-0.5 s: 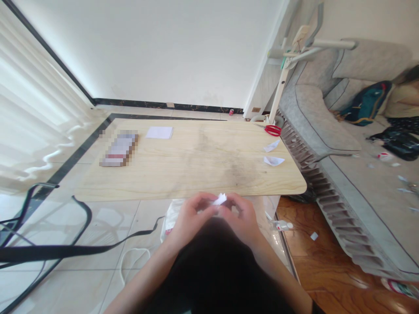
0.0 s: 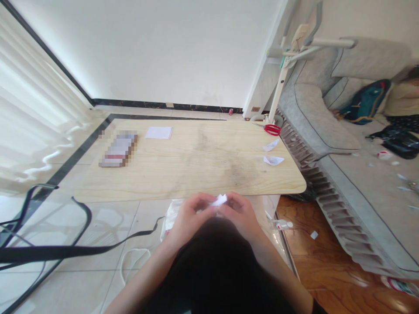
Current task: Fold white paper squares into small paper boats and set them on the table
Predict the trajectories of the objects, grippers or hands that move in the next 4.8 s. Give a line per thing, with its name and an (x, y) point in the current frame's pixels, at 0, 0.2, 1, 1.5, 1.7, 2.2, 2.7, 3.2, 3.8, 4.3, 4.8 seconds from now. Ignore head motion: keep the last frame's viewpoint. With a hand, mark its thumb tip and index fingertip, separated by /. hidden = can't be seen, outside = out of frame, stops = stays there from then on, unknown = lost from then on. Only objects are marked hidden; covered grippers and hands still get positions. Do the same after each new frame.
folded white paper: (220, 201) (221, 198) (220, 196) (218, 195) (217, 195) (216, 196) (217, 195) (213, 199) (211, 200) (212, 199) (214, 197)
left hand: (218, 207)/(216, 202) (218, 205)/(217, 203) (214, 202)/(217, 195) (211, 201)/(214, 199) (210, 200)/(213, 198) (211, 200)/(213, 200) (210, 198)/(212, 197) (214, 202)/(212, 201) (216, 201)/(218, 198) (207, 202)/(211, 197) (210, 202)/(211, 196)
right hand: (218, 206)/(217, 205) (220, 202)/(218, 206) (222, 201)/(222, 197) (219, 201)/(219, 198) (218, 201)/(219, 201) (218, 202)/(217, 209) (217, 200)/(218, 209) (223, 201)/(218, 194) (222, 200)/(216, 195) (213, 208)/(217, 190) (222, 203)/(215, 195)

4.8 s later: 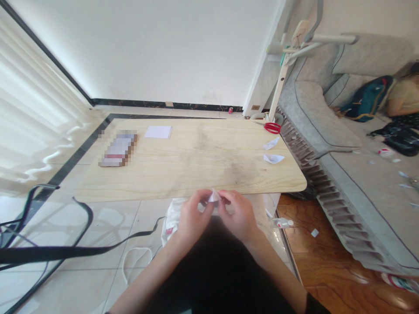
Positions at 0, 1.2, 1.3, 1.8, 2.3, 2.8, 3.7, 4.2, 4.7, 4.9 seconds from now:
right hand: (222, 202)/(216, 194) (222, 201)/(216, 196) (223, 201)/(217, 197) (224, 201)/(219, 199) (226, 202)/(219, 201) (223, 204)/(220, 202) (220, 204)/(217, 203) (222, 206)/(217, 204) (221, 203)/(220, 201) (223, 200)/(227, 191)

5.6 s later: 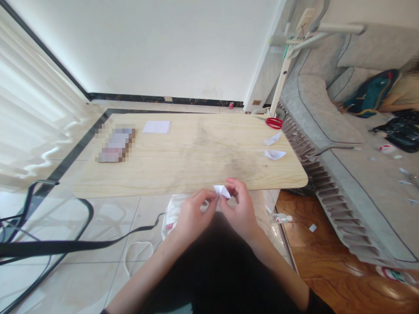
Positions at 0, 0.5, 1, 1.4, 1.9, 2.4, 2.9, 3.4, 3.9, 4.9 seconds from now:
folded white paper: (222, 191) (223, 191) (223, 191) (220, 191) (215, 190) (218, 196) (220, 197) (220, 197) (221, 197) (218, 199)
right hand: (222, 197)/(226, 180) (224, 197)/(226, 179) (224, 196)/(227, 180) (222, 196)/(225, 183) (222, 195)/(222, 190) (223, 196)/(220, 190) (226, 196)/(224, 195) (228, 195)/(225, 190) (221, 197)/(222, 192) (222, 197)/(220, 193)

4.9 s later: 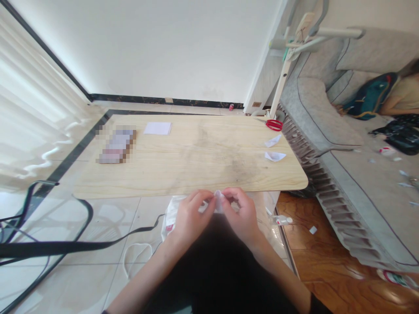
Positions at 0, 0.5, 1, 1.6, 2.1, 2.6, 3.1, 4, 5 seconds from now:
left hand: (214, 200)/(215, 201) (216, 201)/(218, 203) (217, 199)/(217, 198) (214, 203)/(218, 202) (213, 202)/(215, 198) (213, 196)/(213, 209) (216, 199)/(217, 210) (224, 204)/(223, 221) (223, 206)/(222, 218)

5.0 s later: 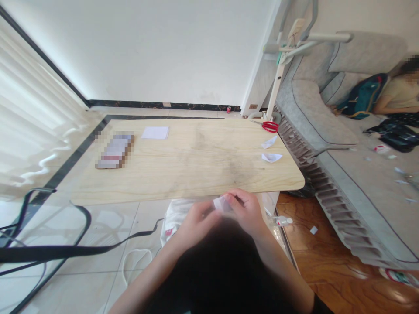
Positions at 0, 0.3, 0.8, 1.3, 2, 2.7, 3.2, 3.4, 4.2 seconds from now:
folded white paper: (222, 204) (220, 205) (220, 207) (221, 213) (215, 209) (214, 199) (220, 207) (220, 205) (213, 195)
left hand: (221, 208)/(221, 220) (216, 199)/(215, 216) (218, 199)/(220, 210) (220, 204)/(218, 219) (214, 199)/(215, 208) (218, 204)/(217, 220) (222, 212)/(219, 233) (221, 211)/(217, 232) (214, 201)/(213, 215)
right hand: (225, 195)/(221, 202) (221, 196)/(217, 202) (221, 199)/(225, 214) (221, 201)/(224, 213) (218, 200)/(221, 218) (222, 198)/(222, 212) (224, 198)/(228, 212) (223, 198)/(224, 206) (220, 198)/(219, 205)

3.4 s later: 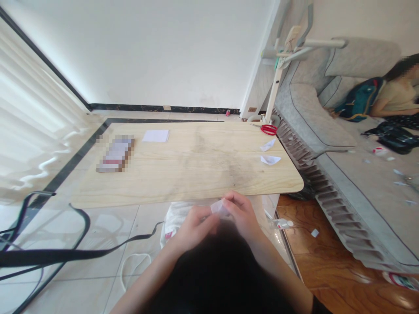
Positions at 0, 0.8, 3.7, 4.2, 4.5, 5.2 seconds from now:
folded white paper: (219, 208) (212, 198) (225, 201) (215, 213) (213, 230) (214, 208)
left hand: (221, 213)/(217, 234) (213, 204)/(212, 218) (199, 249)/(203, 245) (213, 207)/(214, 220) (211, 222)/(208, 235) (190, 233)/(196, 231)
right hand: (222, 200)/(223, 208) (220, 200)/(219, 207) (232, 196)/(233, 206) (217, 207)/(221, 220) (214, 226)/(222, 240) (217, 209)/(222, 226)

